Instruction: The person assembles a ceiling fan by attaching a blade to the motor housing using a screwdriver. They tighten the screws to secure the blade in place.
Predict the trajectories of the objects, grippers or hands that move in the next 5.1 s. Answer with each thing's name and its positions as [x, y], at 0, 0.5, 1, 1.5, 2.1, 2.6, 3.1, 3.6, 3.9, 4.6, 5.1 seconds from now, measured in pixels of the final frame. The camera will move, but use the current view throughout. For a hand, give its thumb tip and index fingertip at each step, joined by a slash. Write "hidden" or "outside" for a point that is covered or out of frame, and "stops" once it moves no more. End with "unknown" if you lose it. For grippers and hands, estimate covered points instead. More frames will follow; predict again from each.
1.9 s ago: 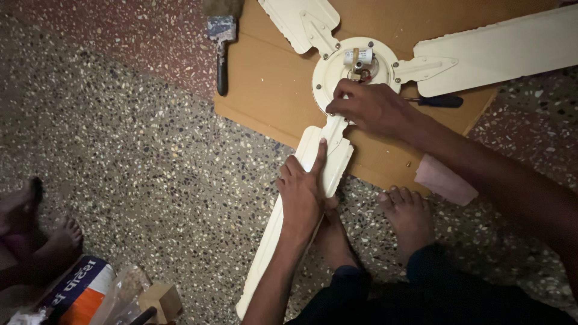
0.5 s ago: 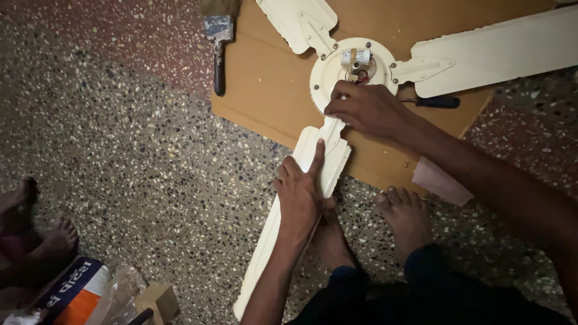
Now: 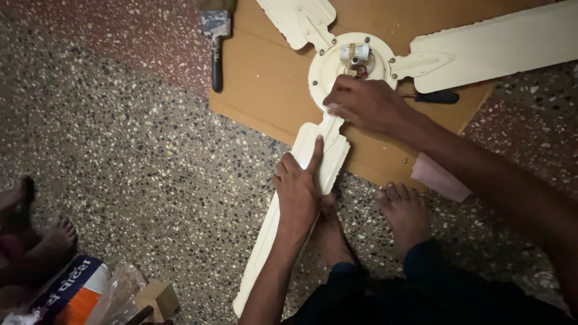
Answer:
small metal screw: [404, 161] [405, 163] [383, 149] [351, 112] [345, 115] stops
right hand: [333, 114]/[331, 106] [408, 169]/[406, 160] [386, 149]/[383, 143] [354, 120]/[349, 102] [349, 122]/[340, 105] [348, 122]/[340, 107] [348, 123]/[341, 110] [347, 126]/[346, 118] [353, 124]/[347, 115] stops

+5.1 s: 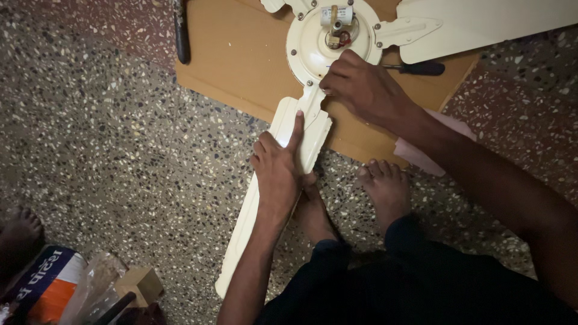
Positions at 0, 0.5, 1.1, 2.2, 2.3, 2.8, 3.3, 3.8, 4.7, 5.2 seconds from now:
dark-handled screwdriver: [417, 68] [417, 68] [417, 68] [417, 68] [417, 68] [417, 68] [417, 68] [417, 68] [415, 76] [424, 79]
right hand: [335, 96]/[325, 84] [329, 97]/[324, 86] [325, 99]/[320, 85] [328, 95]/[325, 81] [329, 99]/[324, 80] [333, 99]/[324, 87] [331, 97]/[327, 83] [330, 101]/[324, 81] [427, 82]/[427, 76] [436, 83]/[472, 61]

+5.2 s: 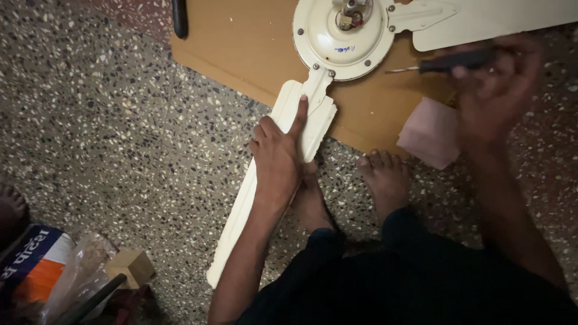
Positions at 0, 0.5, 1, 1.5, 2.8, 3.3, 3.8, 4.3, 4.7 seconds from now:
dark-handled screwdriver: [443, 64] [362, 62] [353, 63] [341, 65] [340, 69] stops
right hand: [451, 70]/[494, 48] [368, 64]/[394, 42] [361, 66]/[381, 49] [365, 59]/[362, 65] [342, 79]/[349, 75] [345, 76]/[350, 67] [342, 76]/[348, 71] [347, 77]/[353, 68] [345, 73]/[348, 66]

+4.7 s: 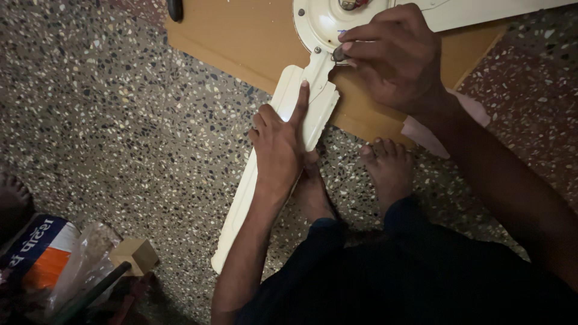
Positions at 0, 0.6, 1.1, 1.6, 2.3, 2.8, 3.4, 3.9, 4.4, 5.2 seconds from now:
right hand: [346, 57]/[349, 48] [349, 61]/[359, 48] [353, 57]/[359, 51] [350, 59]/[362, 52] [349, 59]/[362, 51] [347, 59]/[362, 50] [343, 62]/[358, 51] [340, 62]/[357, 51] [341, 60]/[359, 51] [346, 61]/[350, 49]

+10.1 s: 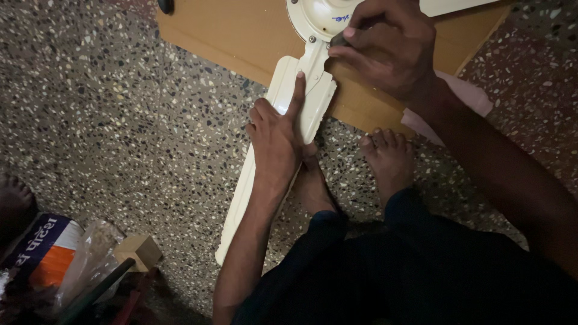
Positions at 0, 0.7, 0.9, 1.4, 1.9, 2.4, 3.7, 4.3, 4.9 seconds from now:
right hand: [337, 52]/[352, 39] [338, 47]/[355, 38] [335, 44]/[343, 37] [342, 37]/[349, 40] [345, 32]/[348, 35] [341, 35]/[350, 39] [332, 48]/[348, 39] [334, 58]/[345, 41] [334, 58]/[347, 41]

